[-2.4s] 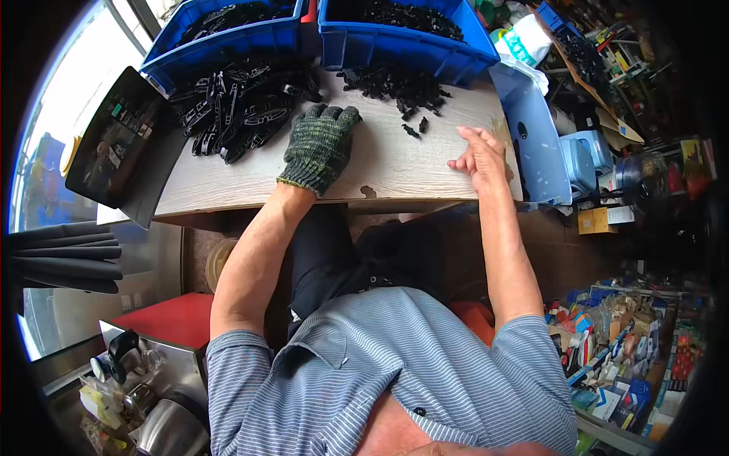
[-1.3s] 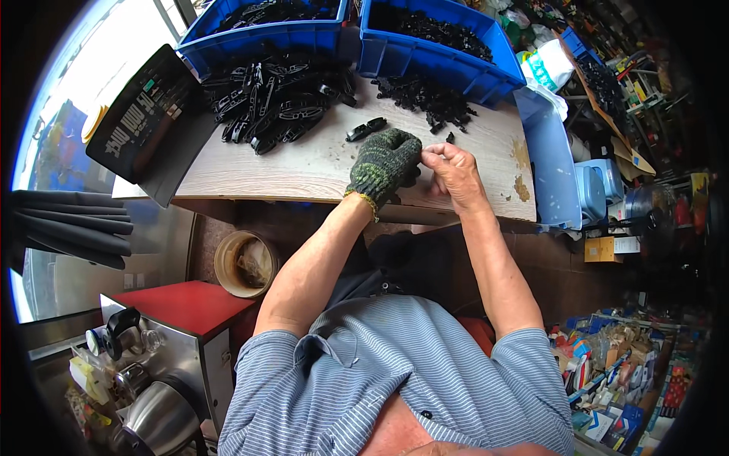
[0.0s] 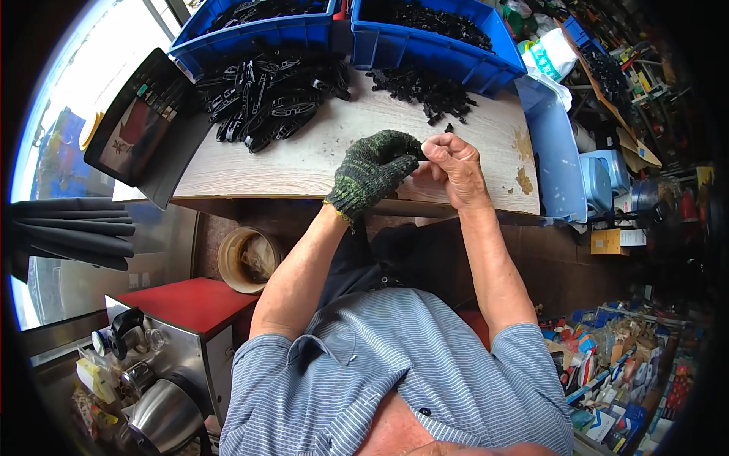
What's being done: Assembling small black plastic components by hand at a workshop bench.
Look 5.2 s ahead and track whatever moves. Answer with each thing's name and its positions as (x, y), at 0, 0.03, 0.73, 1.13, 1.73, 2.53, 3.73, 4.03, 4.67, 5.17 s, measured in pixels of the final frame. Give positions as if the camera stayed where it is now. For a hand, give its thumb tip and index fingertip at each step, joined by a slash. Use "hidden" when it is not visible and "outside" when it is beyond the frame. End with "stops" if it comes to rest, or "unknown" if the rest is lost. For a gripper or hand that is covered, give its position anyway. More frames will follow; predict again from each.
long black plastic housing: (415, 152) (414, 152) (410, 146) (412, 151) (511, 126) hidden hidden hidden hidden hidden
small black plastic clip: (449, 128) (449, 128) (449, 128) (449, 128) (449, 128) (450, 134) (425, 142) (424, 142) (411, 139) hidden
long black plastic housing: hidden hidden hidden hidden hidden hidden hidden (327, 120) (384, 140) (401, 151)
left hand: (412, 161)/(416, 147) (412, 161)/(415, 147) (406, 141)/(404, 144) (407, 146)/(407, 145) (414, 162)/(411, 144) (417, 159)/(414, 142) (313, 133)/(304, 114) (322, 134)/(322, 118) (370, 153)/(366, 133) (401, 160)/(401, 145)
right hand: (429, 145)/(426, 145) (428, 145)/(426, 146) (419, 137)/(423, 150) (417, 141)/(431, 162) (517, 133)/(507, 144) (454, 131)/(455, 136) (438, 142)/(438, 143) (438, 144)/(438, 143) (428, 141)/(424, 138) (416, 146)/(413, 145)

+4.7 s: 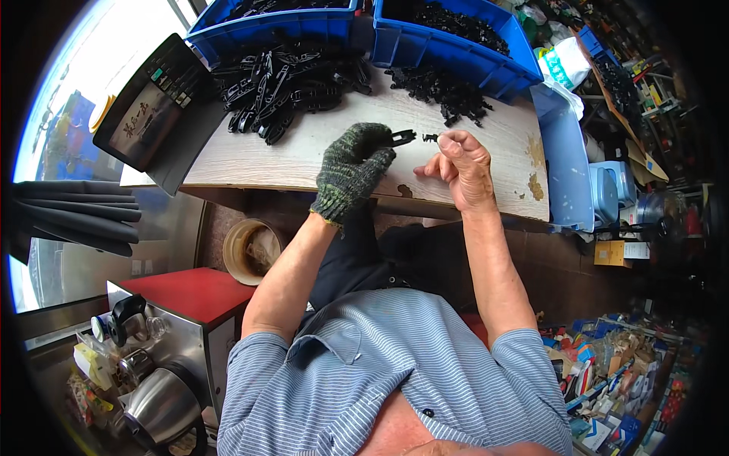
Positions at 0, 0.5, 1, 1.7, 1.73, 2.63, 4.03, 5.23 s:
long black plastic housing: (400, 138) (417, 150) hidden hidden hidden hidden hidden hidden
left hand: (386, 150)/(382, 131) (417, 159)/(417, 144) (419, 147)/(417, 143) (411, 147)/(412, 145) (411, 147)/(413, 146) (307, 144)/(304, 134) (426, 144)/(421, 140) (414, 151)/(409, 141)
right hand: (445, 142)/(440, 139) (432, 145)/(429, 144) (428, 142)/(426, 140) (421, 141)/(434, 163) (421, 143)/(434, 164) (495, 130)/(496, 136) (431, 154)/(433, 156) (433, 152)/(434, 149)

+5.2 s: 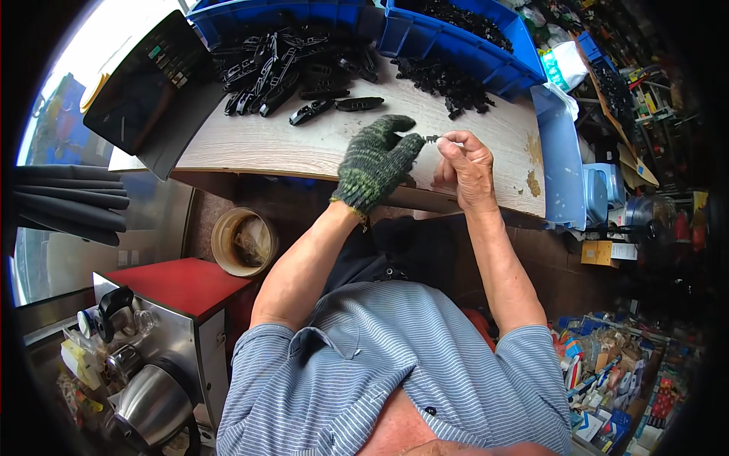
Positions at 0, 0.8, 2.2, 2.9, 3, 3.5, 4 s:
long black plastic housing: (311, 112) (314, 117) (412, 146) (446, 137) (485, 130) hidden hidden
long black plastic housing: (359, 104) (359, 104) (359, 104) (359, 104) (374, 100) stops
left hand: (419, 141)/(413, 131) (319, 138)/(314, 128) (408, 140)/(406, 143) (386, 118)/(380, 99) (365, 105)/(361, 87) (363, 115)/(357, 108) (381, 126)/(379, 113)
right hand: (438, 143)/(438, 139) (440, 139)/(438, 140) (423, 138)/(418, 141) (466, 134)/(464, 155) (502, 132)/(495, 150) (474, 117)/(475, 124) (454, 109)/(458, 115)

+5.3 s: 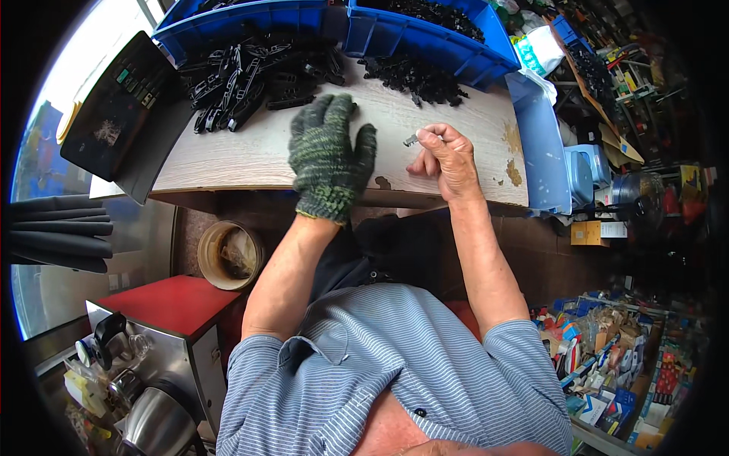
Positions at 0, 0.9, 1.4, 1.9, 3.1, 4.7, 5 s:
long black plastic housing: (352, 108) (417, 138) hidden hidden (510, 131) hidden hidden
long black plastic housing: (289, 103) (289, 103) (289, 103) (289, 103) (316, 103) (362, 118) (338, 134)
small black plastic clip: hidden hidden hidden hidden (418, 101) (412, 104) (395, 112)
left hand: (364, 126)/(352, 100) (414, 147)/(412, 134) (418, 130)/(411, 141) (410, 134)/(406, 137) (308, 109)/(306, 92) (363, 135)/(360, 117) (393, 125)/(388, 115)
right hand: (422, 134)/(421, 135) (430, 131)/(427, 130) (428, 129)/(427, 129) (422, 129)/(430, 149) (520, 130)/(511, 143) (418, 102)/(419, 107) (406, 116)/(406, 123)

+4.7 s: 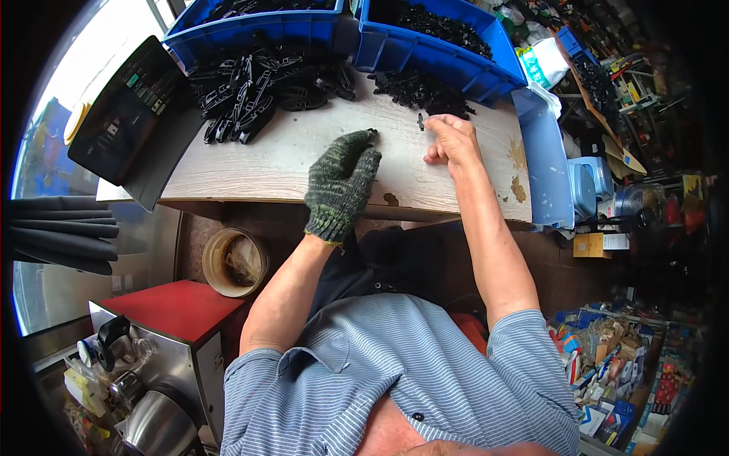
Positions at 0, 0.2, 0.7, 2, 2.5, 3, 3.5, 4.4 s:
long black plastic housing: (370, 135) (347, 149) (347, 149) hidden (411, 156) (413, 156) (444, 146) (491, 134)
small black plastic clip: (420, 121) (404, 130) hidden hidden hidden hidden hidden hidden
left hand: (372, 152)/(369, 134) (401, 142)/(396, 131) (403, 145)/(398, 134) (412, 166)/(406, 149) (407, 157)/(405, 148) (402, 148)/(400, 153) (400, 151)/(395, 143) (295, 124)/(297, 109)
right hand: (425, 119)/(426, 123) (414, 133)/(413, 139) (409, 143)/(409, 144) (421, 147)/(422, 148) (416, 148)/(418, 148) (417, 145)/(418, 147) (411, 141)/(420, 161) (502, 138)/(493, 156)

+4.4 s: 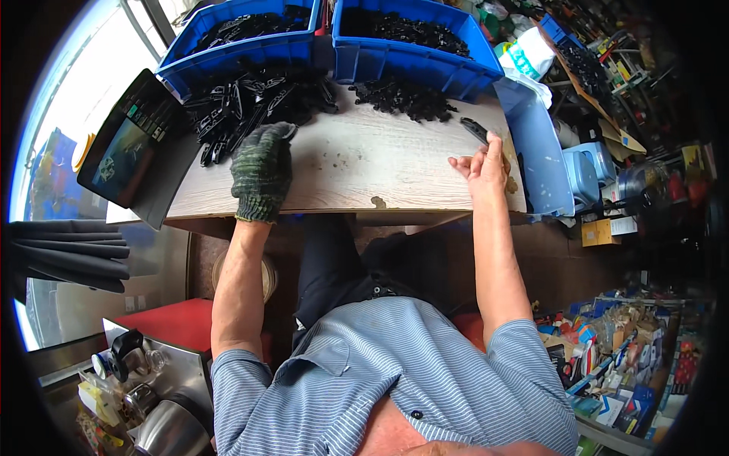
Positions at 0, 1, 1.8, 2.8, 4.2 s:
long black plastic housing: (288, 131) hidden (336, 145) (346, 139) (406, 154)
small black plastic clip: hidden (446, 119) (424, 132) (401, 151) hidden
right hand: (486, 132)/(480, 150) (447, 115)/(451, 122) (430, 131)/(431, 135) (414, 150)/(413, 150) (410, 143)/(408, 141)

